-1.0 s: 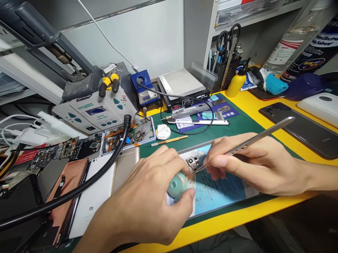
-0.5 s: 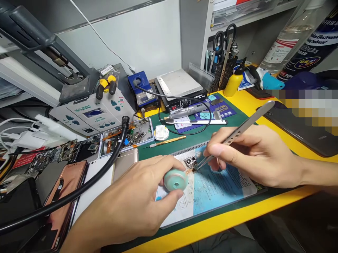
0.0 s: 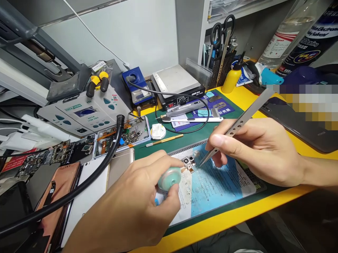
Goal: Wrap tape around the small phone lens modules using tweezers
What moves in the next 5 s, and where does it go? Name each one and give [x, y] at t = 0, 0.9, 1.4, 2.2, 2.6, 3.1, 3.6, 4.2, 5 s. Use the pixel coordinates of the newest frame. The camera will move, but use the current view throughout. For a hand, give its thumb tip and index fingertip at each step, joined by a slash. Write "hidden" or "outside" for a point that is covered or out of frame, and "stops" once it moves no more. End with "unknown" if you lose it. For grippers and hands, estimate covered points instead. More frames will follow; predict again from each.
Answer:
small round green spool: [170, 179] [175, 173] [177, 170] [178, 169] [180, 169] [180, 169] [180, 167] [179, 168] [177, 170]
metal tweezers: [238, 125] [232, 126] [222, 136] [221, 134] [221, 135] [221, 136] [221, 135] [221, 136] [220, 140]
left hand: [170, 182]/[186, 175] [175, 180]/[192, 167] [177, 176]/[198, 160] [177, 174]/[186, 157] [180, 175]/[189, 155] [181, 175]/[191, 157] [180, 175]/[187, 155] [179, 175]/[186, 157] [177, 179]/[187, 161]
right hand: [208, 140]/[218, 161] [205, 143]/[219, 161] [197, 154]/[214, 168] [196, 154]/[208, 166] [196, 152]/[208, 167] [195, 154]/[205, 166] [194, 151]/[207, 165] [195, 150]/[208, 166] [192, 159]/[204, 172]

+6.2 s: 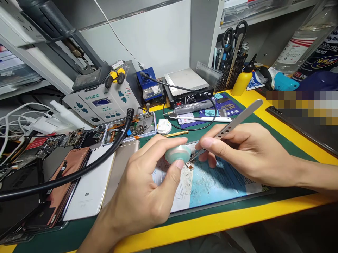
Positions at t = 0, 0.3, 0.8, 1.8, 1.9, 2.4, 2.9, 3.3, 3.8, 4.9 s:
small round green spool: [178, 154] [168, 147] [166, 148] [168, 149] [168, 149] [169, 149] [170, 153] [169, 164] [167, 164] [153, 169]
metal tweezers: [226, 129] [226, 125] [228, 130] [229, 129] [230, 128] [230, 127] [225, 124] [224, 125] [227, 126] [208, 147]
left hand: [179, 163]/[188, 145] [176, 149]/[175, 135] [173, 143]/[171, 134] [176, 145]/[173, 135] [176, 145]/[173, 134] [176, 145]/[173, 135] [181, 150]/[177, 138] [198, 168]/[187, 149] [193, 166]/[191, 151] [170, 164]/[174, 140]
right hand: [196, 146]/[206, 164] [197, 136]/[206, 160] [200, 146]/[213, 166] [198, 143]/[207, 168] [198, 146]/[210, 168] [203, 141]/[212, 166] [203, 134]/[208, 160] [205, 133]/[209, 161] [211, 134]/[203, 149] [207, 157]/[190, 139]

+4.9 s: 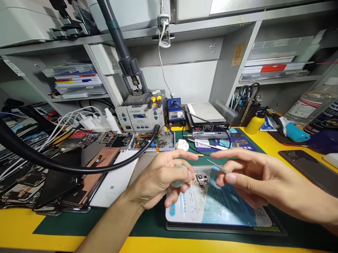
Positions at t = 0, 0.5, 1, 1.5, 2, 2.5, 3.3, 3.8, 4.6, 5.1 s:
small round green spool: [180, 176] [183, 184] [184, 184] [185, 185] [186, 186] [185, 182] [188, 182] [186, 181] [188, 185] [188, 180]
metal tweezers: [224, 170] [216, 190] [217, 191] [215, 191] [216, 186] [215, 187] [223, 191] [222, 188] [224, 197] [223, 192]
left hand: [196, 175]/[198, 158] [203, 188]/[204, 167] [203, 189]/[206, 170] [205, 190]/[206, 170] [209, 194]/[209, 172] [210, 191]/[207, 170] [209, 191]/[204, 164] [213, 191]/[206, 162] [214, 200]/[212, 168] [211, 190]/[206, 162]
right hand: [224, 177]/[210, 161] [229, 194]/[211, 192] [230, 194]/[212, 192] [231, 191]/[211, 190] [230, 188]/[214, 190] [225, 193]/[211, 191] [222, 200]/[219, 206] [221, 203]/[211, 193] [221, 208]/[213, 207] [219, 194]/[233, 212]

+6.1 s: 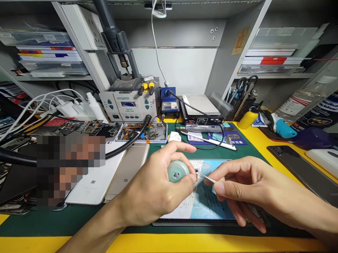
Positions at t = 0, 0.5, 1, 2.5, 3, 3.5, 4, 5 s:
small round green spool: [178, 173] [178, 173] [177, 170] [186, 169] [187, 178] [183, 183] [180, 181] [179, 182]
metal tweezers: [215, 183] [215, 185] [216, 181] [221, 169] [219, 170] [218, 173] [216, 174] [213, 172]
left hand: [201, 177]/[194, 152] [201, 178]/[195, 151] [204, 178]/[194, 152] [189, 146]/[201, 158] [201, 162]/[210, 168] [205, 169]/[201, 175] [198, 168]/[199, 177] [202, 165]/[196, 179]
right hand: [210, 187]/[211, 195] [209, 191]/[206, 197] [212, 192]/[210, 193] [217, 171]/[209, 174] [219, 175]/[213, 178] [216, 180]/[211, 178] [215, 180]/[209, 174] [220, 177]/[209, 174]

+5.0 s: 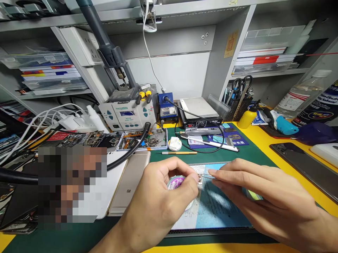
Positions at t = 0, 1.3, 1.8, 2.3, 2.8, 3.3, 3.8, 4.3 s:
small round green spool: [180, 191] [181, 191] [181, 190] [181, 195] [182, 198] [183, 203] stops
metal tweezers: [214, 179] [222, 188] [224, 190] [225, 196] [225, 198] [228, 205] [230, 208] [226, 200]
left hand: [202, 172]/[197, 187] [199, 180]/[204, 191] [199, 179]/[205, 189] [195, 188]/[205, 199] [197, 193]/[207, 202] [198, 197]/[211, 208] [200, 201]/[213, 210] [204, 196]/[207, 204]
right hand: [222, 183]/[210, 181] [221, 195]/[228, 205] [224, 195]/[219, 200] [227, 205]/[222, 208] [227, 207]/[225, 211] [231, 214]/[231, 219] [234, 221]/[237, 223] [226, 215]/[226, 213]

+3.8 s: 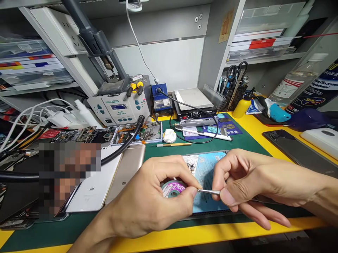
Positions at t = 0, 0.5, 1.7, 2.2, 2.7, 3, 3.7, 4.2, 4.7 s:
small round green spool: [174, 191] [173, 191] [173, 189] [174, 183] [176, 187] [176, 185] [174, 180] stops
metal tweezers: [220, 193] [216, 186] [215, 183] [210, 180] [210, 176] [209, 176] [212, 171] stops
left hand: [191, 188]/[202, 196] [195, 184]/[198, 191] [194, 177]/[197, 189] [194, 173]/[196, 187] [197, 174]/[200, 181] [198, 170]/[195, 185] [193, 163]/[192, 173] [193, 165]/[193, 173] [195, 167]/[192, 175]
right hand: [222, 205]/[225, 206] [215, 200]/[216, 198] [211, 196]/[213, 195] [208, 184]/[213, 197] [214, 181]/[214, 193] [216, 181]/[211, 191] [204, 185]/[205, 186] [206, 182]/[203, 182] [207, 185]/[205, 184]

